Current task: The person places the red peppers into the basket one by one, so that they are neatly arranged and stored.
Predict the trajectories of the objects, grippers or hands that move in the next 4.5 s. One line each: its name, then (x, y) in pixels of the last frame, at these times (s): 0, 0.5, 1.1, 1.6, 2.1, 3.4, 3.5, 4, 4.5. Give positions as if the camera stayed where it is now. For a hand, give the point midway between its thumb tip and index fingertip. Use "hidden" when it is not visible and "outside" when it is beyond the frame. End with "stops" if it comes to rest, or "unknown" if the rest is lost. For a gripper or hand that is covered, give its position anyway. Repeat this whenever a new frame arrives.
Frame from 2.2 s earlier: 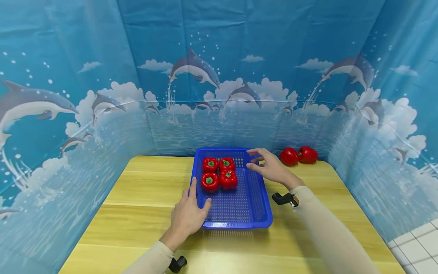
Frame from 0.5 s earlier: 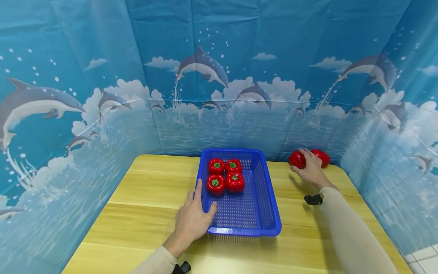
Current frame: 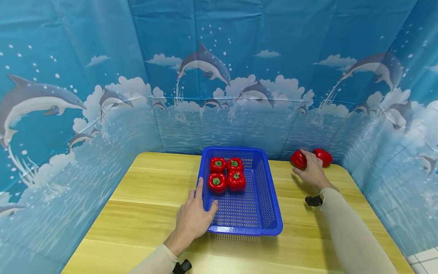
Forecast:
red bell pepper: (300, 159) (299, 160) (297, 166) (297, 168) (298, 170) (291, 168) (290, 168) (287, 167) (280, 167)
right hand: (303, 159) (304, 159) (301, 165) (302, 165) (302, 167) (293, 164) (293, 164) (289, 164) (282, 164)

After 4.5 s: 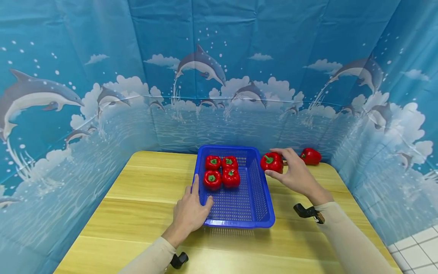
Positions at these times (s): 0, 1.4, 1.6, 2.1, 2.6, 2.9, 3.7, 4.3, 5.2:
red bell pepper: (272, 164) (246, 173) (240, 175) (229, 182) (222, 187) (221, 190) (215, 195) (212, 198) (210, 199)
right hand: (275, 161) (250, 172) (245, 174) (233, 181) (226, 187) (225, 190) (220, 195) (220, 198) (226, 192)

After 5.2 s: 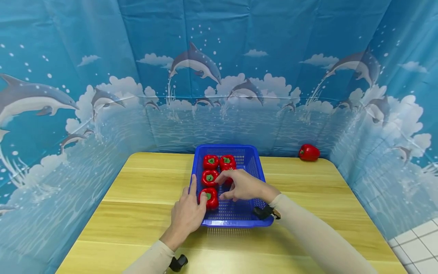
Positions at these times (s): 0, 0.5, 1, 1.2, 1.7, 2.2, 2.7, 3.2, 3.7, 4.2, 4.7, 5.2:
red bell pepper: (309, 152) (309, 152) (309, 152) (309, 152) (309, 152) (309, 152) (307, 151) (304, 153) (299, 159) (300, 163) (295, 162) (290, 163)
right hand: (225, 192) (235, 184) (254, 169) (262, 164) (279, 156) (299, 151) (312, 150) (312, 153) (304, 158) (304, 161) (299, 159) (293, 160)

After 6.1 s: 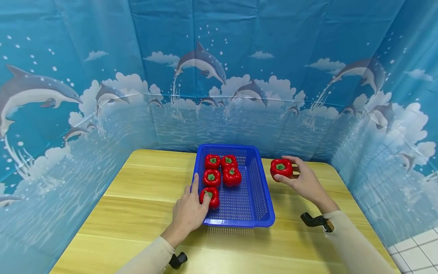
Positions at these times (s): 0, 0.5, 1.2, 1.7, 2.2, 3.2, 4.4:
red bell pepper: (281, 170) (276, 171) (266, 175) (259, 177) (253, 178) (243, 180) (234, 187)
right hand: (286, 166) (280, 167) (269, 172) (262, 173) (255, 176) (246, 179) (236, 187)

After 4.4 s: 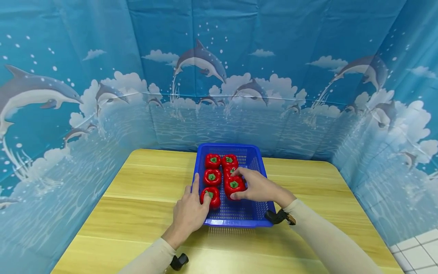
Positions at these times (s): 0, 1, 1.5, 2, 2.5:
red bell pepper: (235, 187) (233, 198) stops
right hand: (238, 187) (240, 197) (239, 197) (242, 196) (249, 190)

